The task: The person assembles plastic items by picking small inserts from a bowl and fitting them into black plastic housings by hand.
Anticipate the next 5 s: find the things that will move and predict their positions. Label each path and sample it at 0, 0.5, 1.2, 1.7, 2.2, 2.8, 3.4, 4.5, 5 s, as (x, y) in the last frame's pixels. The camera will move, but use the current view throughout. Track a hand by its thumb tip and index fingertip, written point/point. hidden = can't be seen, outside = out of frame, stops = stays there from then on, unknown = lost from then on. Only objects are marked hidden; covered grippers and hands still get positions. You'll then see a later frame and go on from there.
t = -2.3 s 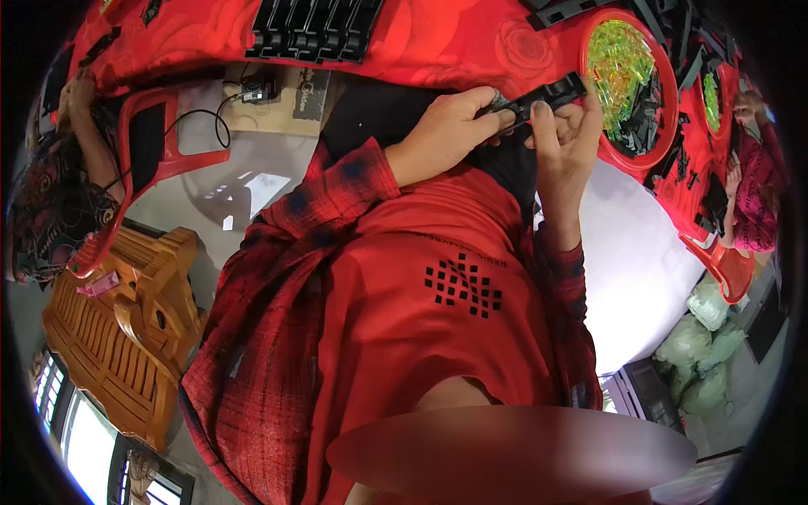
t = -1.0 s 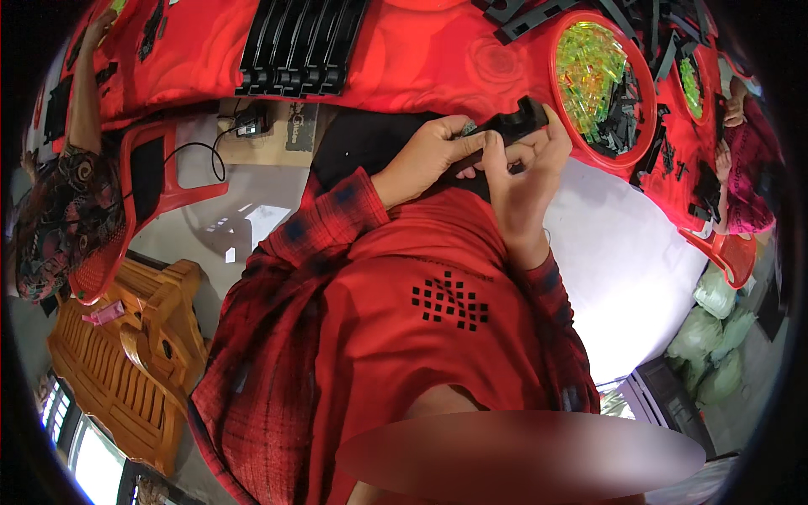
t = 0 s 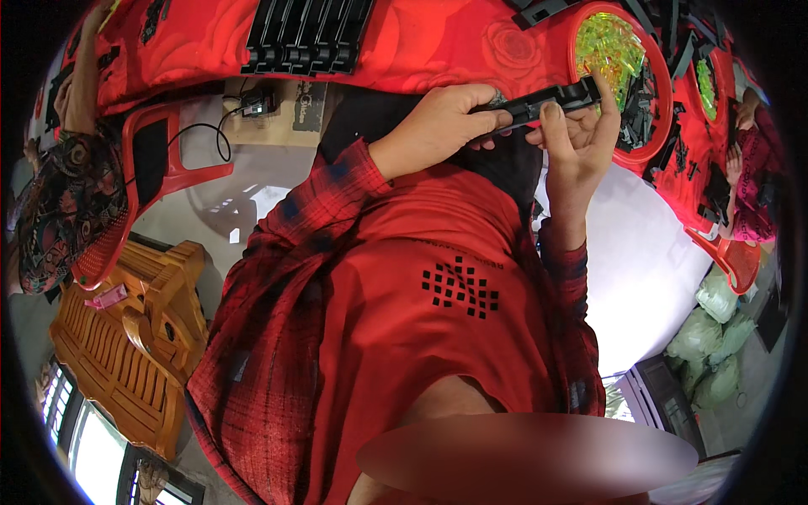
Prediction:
black plastic housing: (533, 107) (526, 108) (509, 61) (524, 72) (537, 99) (534, 114) (529, 113) (483, 69) (482, 71)
left hand: (505, 120)/(504, 128) (504, 113)/(505, 119) (502, 61)/(519, 51) (511, 85)/(515, 83) (519, 109)/(515, 99) (520, 124)/(515, 110) (509, 125)/(510, 117) (481, 73)/(471, 56) (478, 66)/(470, 52)
right hand: (549, 103)/(590, 75) (577, 108)/(585, 87) (552, 123)/(578, 117) (535, 125)/(552, 98) (597, 83)/(583, 52) (581, 105)/(573, 77) (596, 99)/(583, 72) (596, 43)/(608, 48) (595, 48)/(602, 52)

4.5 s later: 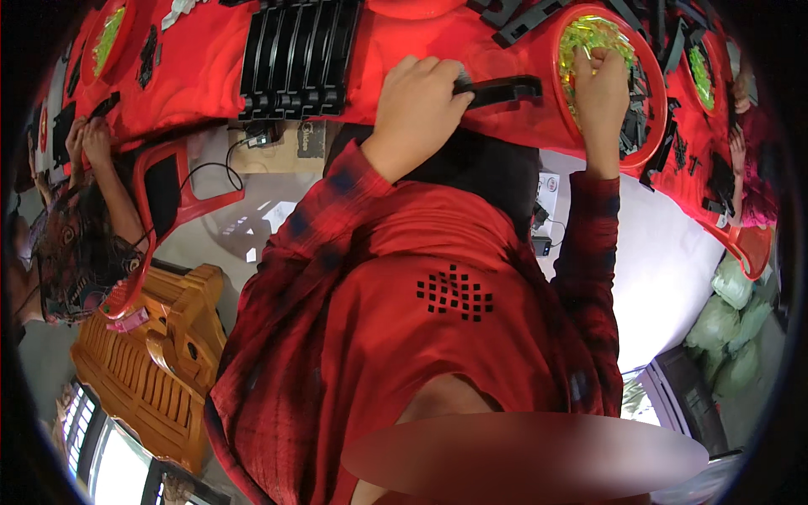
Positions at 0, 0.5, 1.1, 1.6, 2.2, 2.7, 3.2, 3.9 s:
black plastic housing: (470, 93) (469, 94) (466, 97) (471, 99) (474, 100) (470, 98) (450, 130) (458, 106)
small yellow-green inserts: hidden hidden (524, 85) (498, 95) (497, 97) (502, 93) (458, 96) (484, 99)
left hand: (468, 98)/(457, 81) (465, 90)/(456, 76) (459, 95)/(460, 73) (464, 94)/(460, 72) (465, 93)/(457, 76) (457, 98)/(453, 71) (449, 148)/(441, 124) (448, 144)/(442, 125)
right hand: (583, 50)/(597, 53) (583, 54)/(591, 57) (537, 85)/(540, 73) (498, 102)/(502, 91) (495, 104)/(498, 93) (511, 94)/(514, 84) (474, 90)/(465, 84) (503, 90)/(494, 82)

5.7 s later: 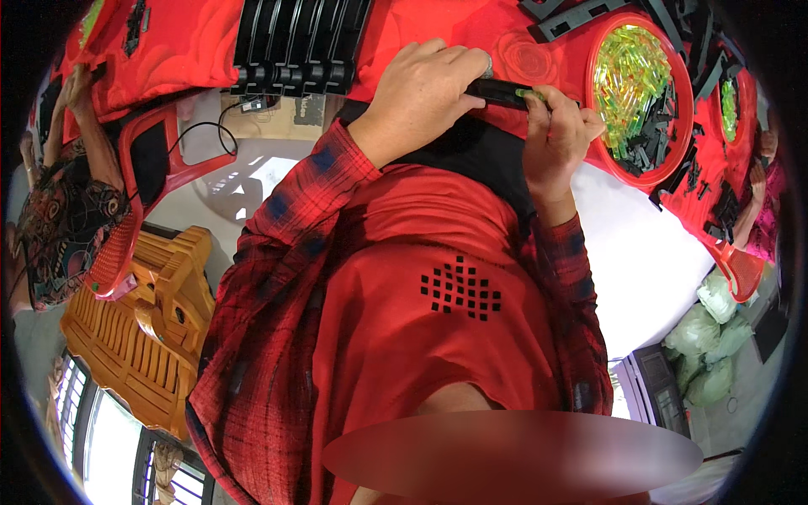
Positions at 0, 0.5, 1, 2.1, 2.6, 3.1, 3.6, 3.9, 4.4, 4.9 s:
black plastic housing: (497, 92) (489, 92) (501, 108) (510, 103) (519, 94) (527, 97) (525, 97) (525, 97) (519, 94) (488, 90)
left hand: (479, 102)/(470, 75) (470, 106)/(475, 77) (487, 126)/(488, 89) (496, 106)/(509, 103) (505, 112)/(516, 100) (506, 109)/(512, 101) (507, 109)/(508, 99) (506, 109)/(509, 96) (503, 104)/(511, 93) (476, 88)/(477, 89)
right hand: (526, 96)/(538, 91) (616, 93)/(622, 87) (601, 93)/(604, 87) (523, 125)/(554, 94) (505, 122)/(539, 91) (507, 120)/(543, 96) (507, 119)/(544, 98) (507, 119)/(542, 100) (501, 114)/(537, 92) (499, 117)/(525, 80)

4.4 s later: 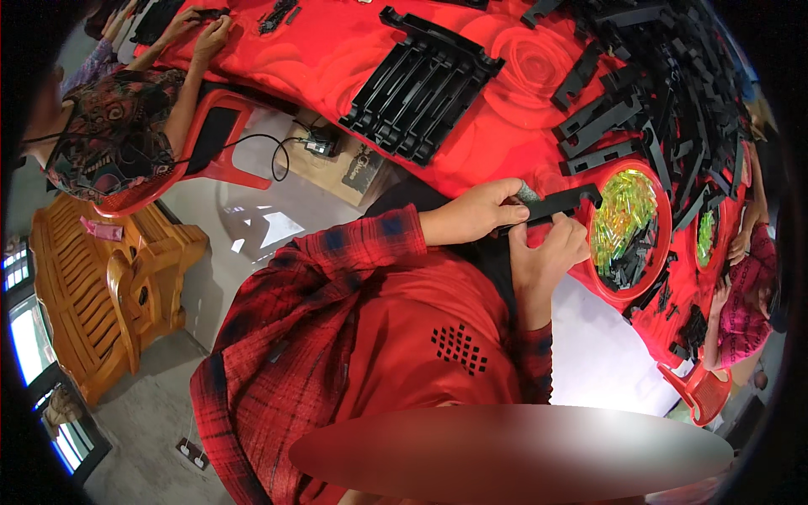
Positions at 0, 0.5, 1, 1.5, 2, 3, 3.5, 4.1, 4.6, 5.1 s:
black plastic housing: (540, 210) (521, 201) (446, 218) (436, 115) (423, 59) (447, 106) (481, 190) (525, 200) (524, 197) (524, 194)
left hand: (528, 213)/(534, 208) (514, 196)/(512, 199) (479, 204)/(478, 211) (404, 102)/(408, 88) (387, 55)/(390, 26) (361, 39)/(401, 56) (435, 109)/(453, 97) (504, 204)/(503, 168) (510, 215)/(506, 185) (510, 214)/(512, 163)
right hand: (522, 223)/(553, 210) (522, 223)/(549, 198) (501, 234)/(518, 190) (476, 154)/(493, 127) (460, 92)/(470, 65) (499, 143)/(505, 116) (534, 221)/(539, 198) (540, 210)/(556, 199) (515, 209)/(547, 193) (518, 206)/(547, 192)

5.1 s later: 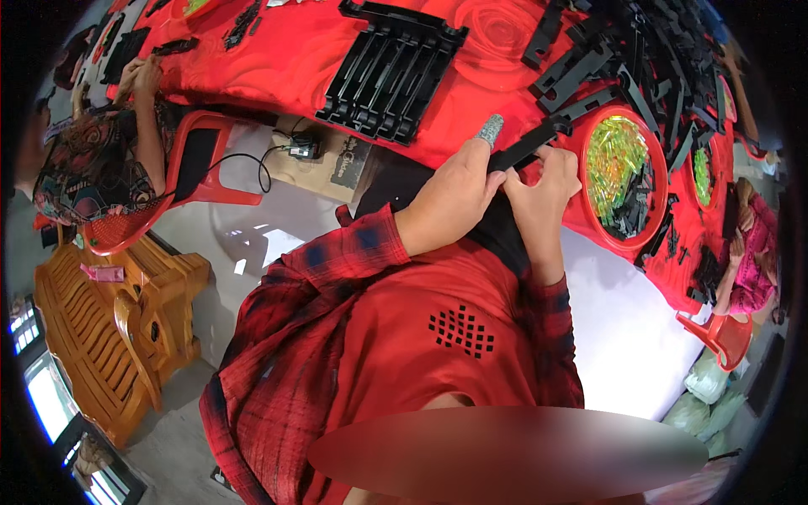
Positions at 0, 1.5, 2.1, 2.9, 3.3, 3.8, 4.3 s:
black plastic housing: (511, 154) (392, 25) (390, 28) (389, 52) (390, 45) (409, 54) (404, 51)
left hand: (501, 176)/(493, 124) (351, 2)/outside (353, 3)/outside (335, 47)/(339, 45) (346, 54)/(341, 46) (347, 58)/(344, 52) (342, 52)/(341, 50)
right hand: (508, 169)/(534, 149) (408, 48)/(422, 27) (414, 47)/(417, 8) (407, 81)/(430, 45) (415, 65)/(420, 27) (422, 105)/(435, 110) (412, 95)/(433, 94)

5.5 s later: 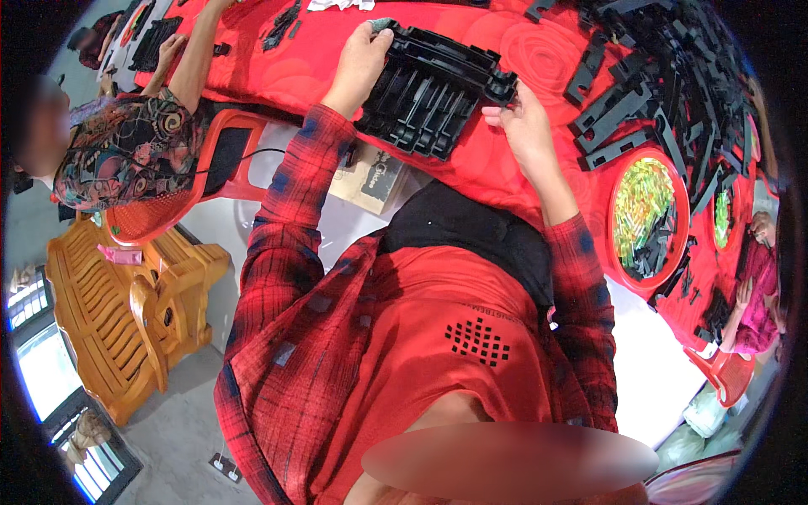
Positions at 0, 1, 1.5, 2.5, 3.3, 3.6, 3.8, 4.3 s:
black plastic housing: (586, 68) (586, 68) (593, 57) (569, 117) (579, 128) (576, 178) (566, 203) (559, 218)
black plastic housing: (614, 122) (614, 122) (614, 122) (593, 145) (600, 149) stops
black plastic housing: (616, 149) (616, 149) (616, 149) (607, 160) (603, 167) stops
left hand: (391, 31)/(392, 31) (559, 133)/(563, 103) (582, 87)/(574, 59) (546, 151)/(538, 121) (541, 167)/(543, 137) (537, 207)/(546, 171) (535, 233)/(548, 197) (531, 253)/(547, 218)
right hand: (503, 112)/(506, 75) (522, 191)/(515, 169) (582, 185)/(589, 165) (574, 204)/(592, 179) (592, 218)/(605, 195) (588, 210)/(602, 199) (571, 192)/(602, 183) (584, 182)/(597, 171)

